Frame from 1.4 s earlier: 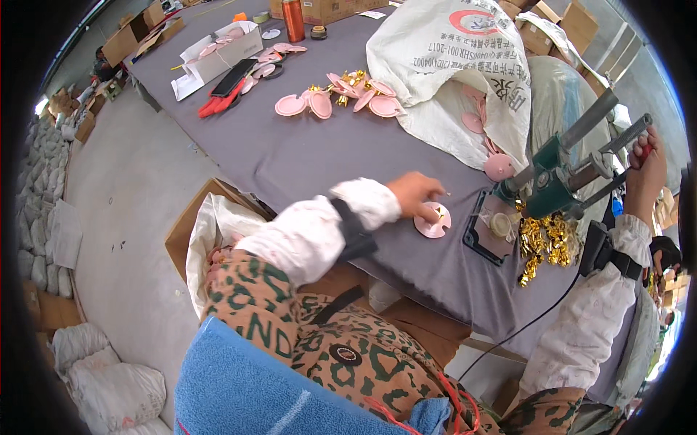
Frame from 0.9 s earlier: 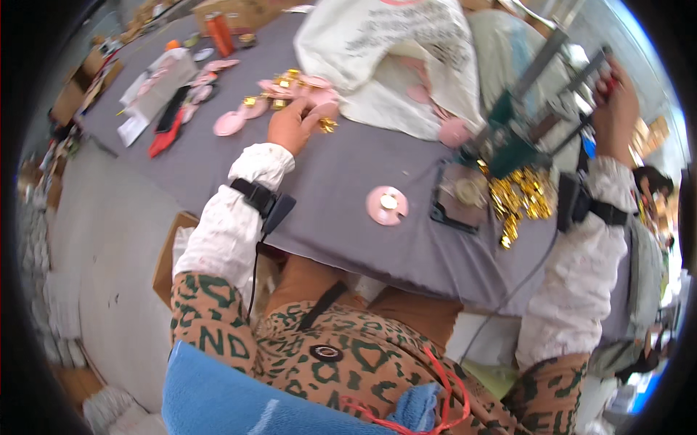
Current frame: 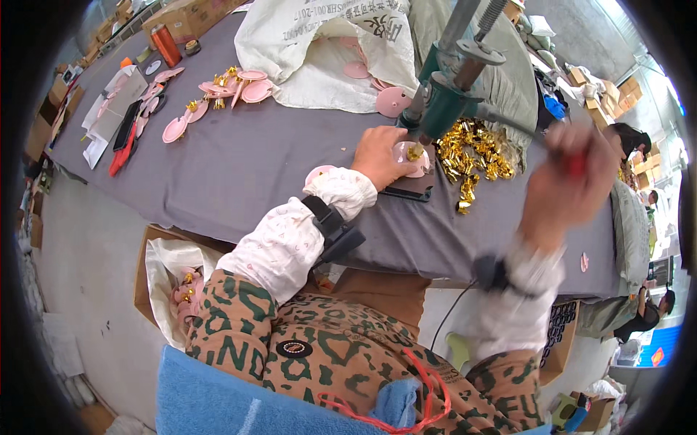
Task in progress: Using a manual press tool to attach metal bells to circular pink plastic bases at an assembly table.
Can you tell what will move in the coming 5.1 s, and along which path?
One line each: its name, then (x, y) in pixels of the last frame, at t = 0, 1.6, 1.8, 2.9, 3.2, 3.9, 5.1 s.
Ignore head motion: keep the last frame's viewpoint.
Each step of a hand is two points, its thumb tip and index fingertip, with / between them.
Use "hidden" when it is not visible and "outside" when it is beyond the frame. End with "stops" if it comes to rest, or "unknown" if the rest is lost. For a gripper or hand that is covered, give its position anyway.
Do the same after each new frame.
press lever with red knob: (525, 133) hidden (555, 89) (538, 82) (496, 166) (534, 75) (533, 81)
pink disc with gold bell: (174, 130) (174, 130) (195, 114) (424, 160) (423, 159) (329, 172) (329, 172)
pink disc with gold bell: (257, 91) (257, 91) (257, 91) (257, 91) (257, 91) (257, 91) (418, 158)
left hand: (412, 164)/(402, 132) (173, 243)/(170, 232) (196, 144)/(203, 119) (425, 164)/(416, 148) (425, 162)/(418, 135) (301, 139)/(300, 123) (417, 164)/(407, 145)

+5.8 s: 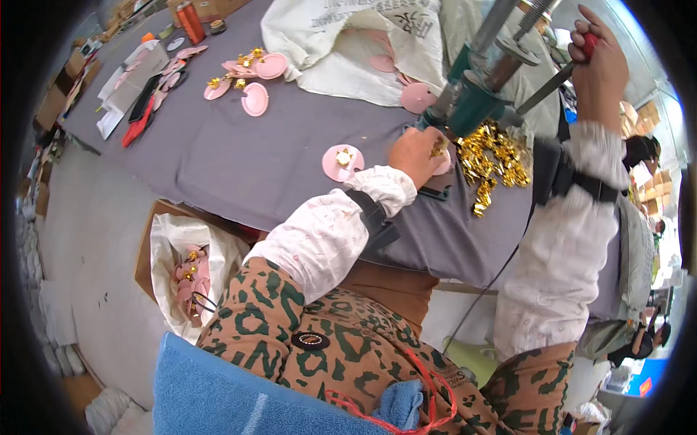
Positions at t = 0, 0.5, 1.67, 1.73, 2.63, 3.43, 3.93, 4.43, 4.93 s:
press lever with red knob: (553, 83) (540, 81) (556, 88) (546, 81) (546, 113) (549, 89) (554, 85) (568, 85) (551, 85)
pink disc with gold bell: (439, 159) (353, 159) hidden hidden hidden hidden hidden hidden hidden
pink disc with gold bell: (255, 99) (255, 99) (243, 111) (238, 119) (426, 154) (334, 153) hidden hidden hidden
pink disc with gold bell: (217, 88) (217, 88) (217, 88) (217, 88) (217, 88) (217, 88) (217, 88) (217, 88) (250, 133)
left hand: (438, 156)/(433, 137) (348, 170)/(344, 154) (251, 121)/(242, 109) (251, 119)/(243, 109) (437, 162)/(429, 137) (342, 151)/(336, 131) (203, 126)/(198, 107) (245, 90)/(249, 71) (254, 136)/(250, 123)
right hand: (591, 25)/(578, 6) (571, 9)/outside (577, 15)/(567, 3) (577, 15)/(568, 5) (608, 107)/(600, 85) (586, 25)/(571, 11) (587, 21)/(582, 21) (597, 29)/(584, 16) (580, 17)/(569, 6)

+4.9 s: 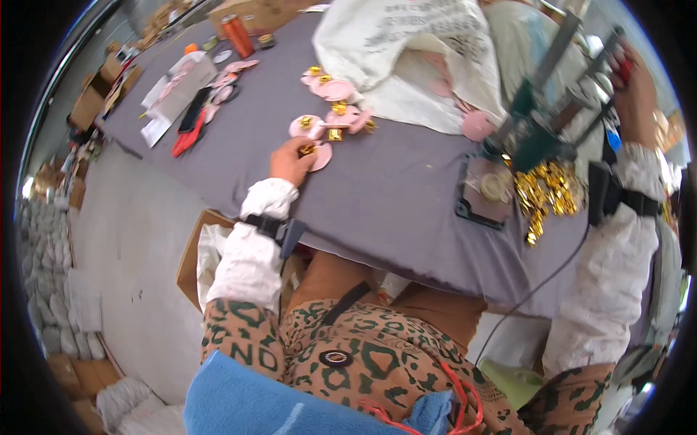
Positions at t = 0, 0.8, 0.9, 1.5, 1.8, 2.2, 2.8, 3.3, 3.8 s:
press lever with red knob: (598, 116) (604, 130) (596, 144) (605, 129) (597, 118) (597, 122) (585, 114) (588, 107) (569, 200)
pink disc with gold bell: (316, 156) (515, 197) (498, 191) (497, 191) (401, 191) stops
pink disc with gold bell: (307, 127) (307, 127) (307, 127) (307, 127) (307, 127) (309, 123) (459, 178) (504, 191) (504, 191)
left hand: (315, 157)/(310, 143) (487, 186)/(484, 154) (484, 185)/(480, 153) (486, 182)/(480, 148) (385, 171)/(381, 148) (310, 132)/(303, 121) (444, 177)/(439, 145) (492, 184)/(491, 152) (412, 141)/(415, 128)
right hand: (621, 46)/(611, 33) (637, 73)/(627, 57) (645, 119)/(636, 102) (643, 74)/(625, 58) (625, 54)/(611, 36) (625, 57)/(614, 37) (622, 46)/(609, 32) (620, 42)/(608, 31) (561, 266)/(551, 264)

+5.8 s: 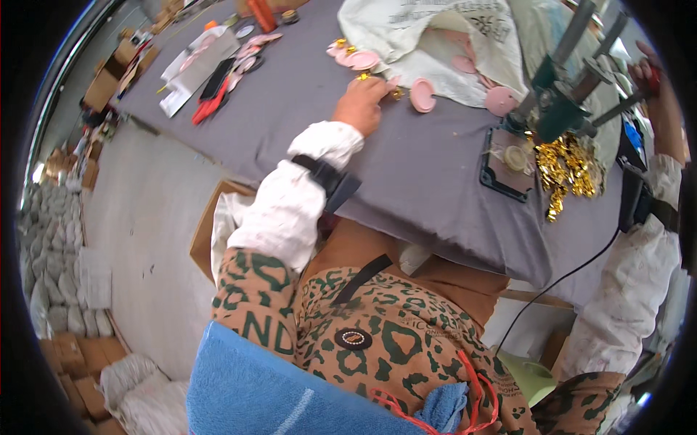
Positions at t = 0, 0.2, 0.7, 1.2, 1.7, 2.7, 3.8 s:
press lever with red knob: (621, 107) (612, 105) (614, 101) (611, 98) (605, 145) (614, 96) (596, 154)
pink disc with gold bell: (421, 96) (421, 96) (421, 96) (421, 96) (421, 96) (492, 141) (520, 159)
pink disc with gold bell: (392, 87) (429, 104) (515, 157) (524, 159) (521, 157) (470, 150) (470, 150)
left hand: (381, 106)/(388, 94) (387, 95)/(389, 93) (508, 165)/(504, 147) (518, 166)/(510, 150) (511, 161)/(509, 130) (486, 133)/(491, 123) (515, 164)/(513, 139)

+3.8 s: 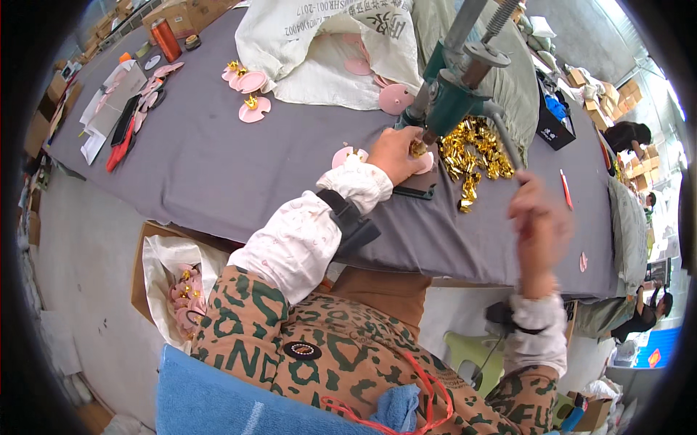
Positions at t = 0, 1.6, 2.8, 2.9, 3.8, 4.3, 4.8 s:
press lever with red knob: (507, 144) hidden (543, 85) (545, 87) (535, 79) (549, 77) (565, 76)
pink disc with gold bell: (255, 109) (255, 109) (439, 160) (437, 159) (364, 155) (313, 164) (313, 164)
pink disc with gold bell: (234, 74) (234, 74) (234, 74) (234, 74) (234, 74) (247, 78) (231, 104)
left hand: (424, 161)/(419, 135) (215, 177)/(208, 161) (429, 159)/(421, 126) (425, 159)/(416, 125) (369, 157)/(362, 123) (246, 76)/(245, 69) (233, 111)/(229, 103)

